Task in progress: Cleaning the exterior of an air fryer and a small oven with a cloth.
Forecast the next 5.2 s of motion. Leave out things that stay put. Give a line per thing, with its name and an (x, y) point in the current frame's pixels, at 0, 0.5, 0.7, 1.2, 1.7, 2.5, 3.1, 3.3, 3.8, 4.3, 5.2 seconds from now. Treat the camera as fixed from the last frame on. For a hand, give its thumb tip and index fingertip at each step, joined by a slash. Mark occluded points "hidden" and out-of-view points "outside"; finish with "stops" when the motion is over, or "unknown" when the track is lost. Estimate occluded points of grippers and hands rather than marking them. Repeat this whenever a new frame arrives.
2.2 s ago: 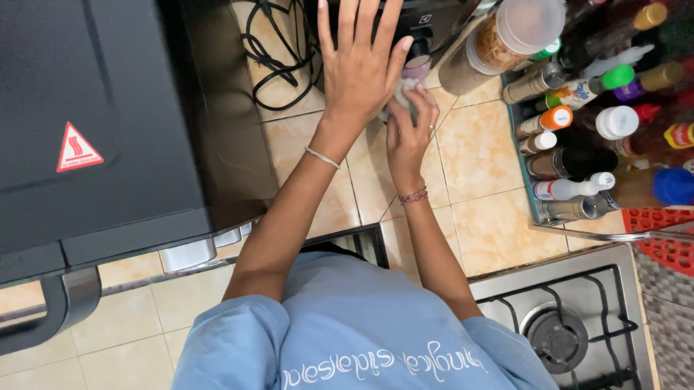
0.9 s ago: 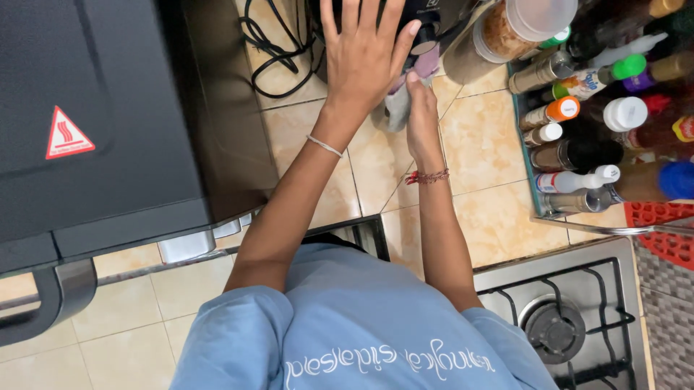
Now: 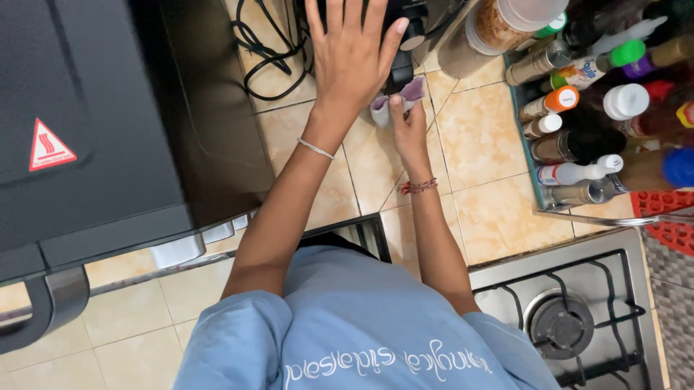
purple and grey cleaning cloth: (395, 100) (420, 105) (410, 70) (403, 90) (400, 85) (399, 85) (399, 89) (423, 84) (390, 81) (405, 91) outside
left hand: (404, 22)/outside (408, 23)/outside (409, 26)/outside (417, 33)/outside (339, 88)/(321, 65) (364, 143)/(357, 129) (367, 147)/(362, 133) (368, 148)/(362, 132) (361, 148)/(350, 132) (363, 141)/(356, 124) (341, 151)/(338, 137)
right hand: (395, 96)/(393, 92) (420, 95)/(434, 73) (407, 76)/(441, 43) (404, 90)/(396, 81) (427, 67)/(415, 74) (408, 46)/(394, 67) (409, 51)/(395, 66) (456, 61)/(434, 48) (383, 90)/(410, 71) (423, 84)/(411, 72) unknown

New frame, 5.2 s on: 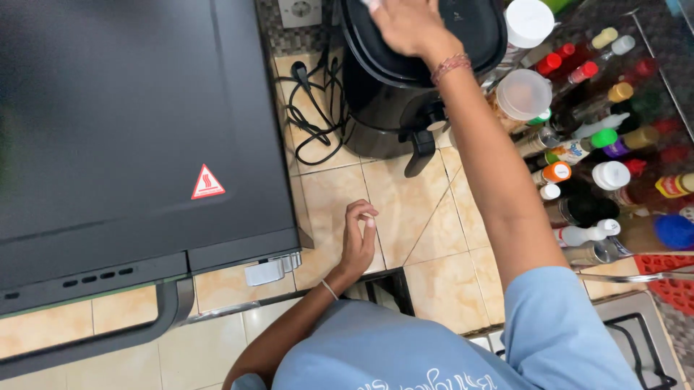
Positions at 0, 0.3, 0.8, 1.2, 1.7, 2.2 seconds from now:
purple and grey cleaning cloth: (435, 50) outside (379, 49) (431, 84) (521, 127) (11, 53)
left hand: (372, 218)/(370, 207) (370, 225)/(369, 215) (373, 225)/(371, 217) (397, 246)/(395, 239) outside outside

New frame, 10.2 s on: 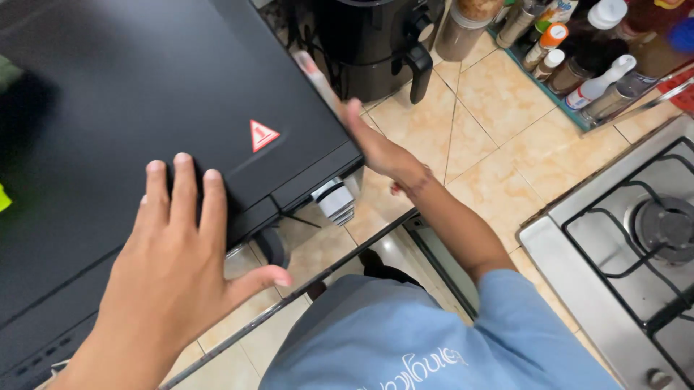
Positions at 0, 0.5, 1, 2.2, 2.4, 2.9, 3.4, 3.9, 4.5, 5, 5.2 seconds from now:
purple and grey cleaning cloth: (317, 80) (312, 125) (270, 43) (348, 185) (362, 187) (370, 160) (342, 204) (355, 211) (354, 209) (365, 210) (378, 151)
left hand: (290, 272)/(211, 177) (292, 269)/(194, 201) (295, 249)/(192, 180) (289, 265)/(250, 246) (287, 262)/(246, 244) (274, 257)/(243, 248) (275, 250)/(246, 246) (279, 241)/(253, 241) (267, 235)/(254, 238) stops
right hand: (350, 104)/(315, 99) (329, 131)/(298, 106) (285, 49)/(266, 35) (324, 224)/(310, 210) (341, 200)/(350, 177) (342, 206)/(336, 190) (318, 232)/(309, 218) (351, 217)/(356, 214) (346, 227)/(339, 217) (371, 224)/(372, 203) (367, 171)/(373, 157)

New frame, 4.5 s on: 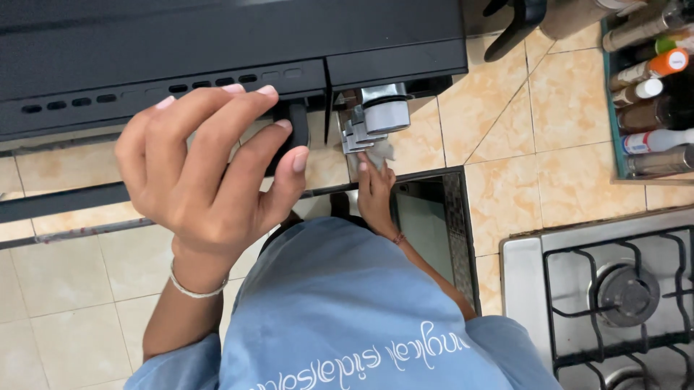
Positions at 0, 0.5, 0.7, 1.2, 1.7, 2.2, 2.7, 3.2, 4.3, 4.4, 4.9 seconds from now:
purple and grey cleaning cloth: (378, 155) (407, 165) (456, 107) (445, 129) (381, 151) (420, 132) (441, 112) (105, 151) outside outside outside
left hand: (300, 137)/(279, 131) (302, 140)/(283, 135) (301, 144)/(283, 139) (297, 134)/(286, 135) (341, 133)/(340, 103) (322, 147)/(334, 105) (232, 277)/(225, 282) outside outside outside outside
right hand: (361, 169)/(360, 154) (404, 185)/(419, 163) (429, 124)/(447, 111) (414, 128)/(478, 121) (378, 158)/(381, 149) (405, 129)/(421, 118) (410, 108)/(430, 106) (151, 168)/(85, 154) outside outside outside

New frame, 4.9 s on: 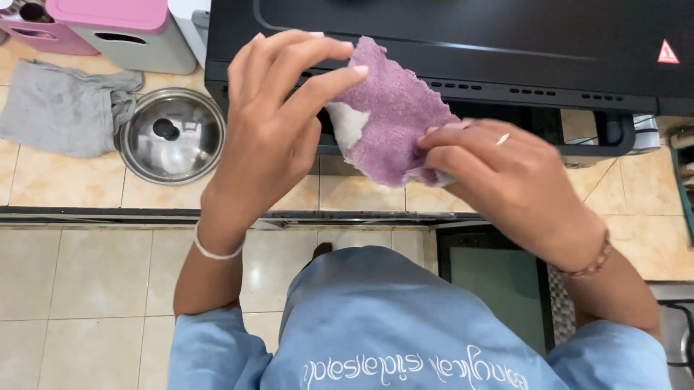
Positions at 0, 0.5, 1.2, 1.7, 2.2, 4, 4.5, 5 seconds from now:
purple and grey cleaning cloth: (388, 117) (354, 145) (467, 167) (465, 171) (312, 174) hidden hidden hidden
left hand: (316, 111)/(355, 79) (321, 137)/(307, 111) (297, 195)/(273, 202) (296, 202)/(282, 212) (255, 208)/(232, 213) unknown
right hand: (437, 175)/(437, 157) (378, 175)/(382, 137) (484, 174)/(494, 149) (472, 178)/(486, 155) (345, 166)/(349, 146) (335, 110)/(409, 61) (362, 121)/(427, 53) (349, 105)/(401, 48)

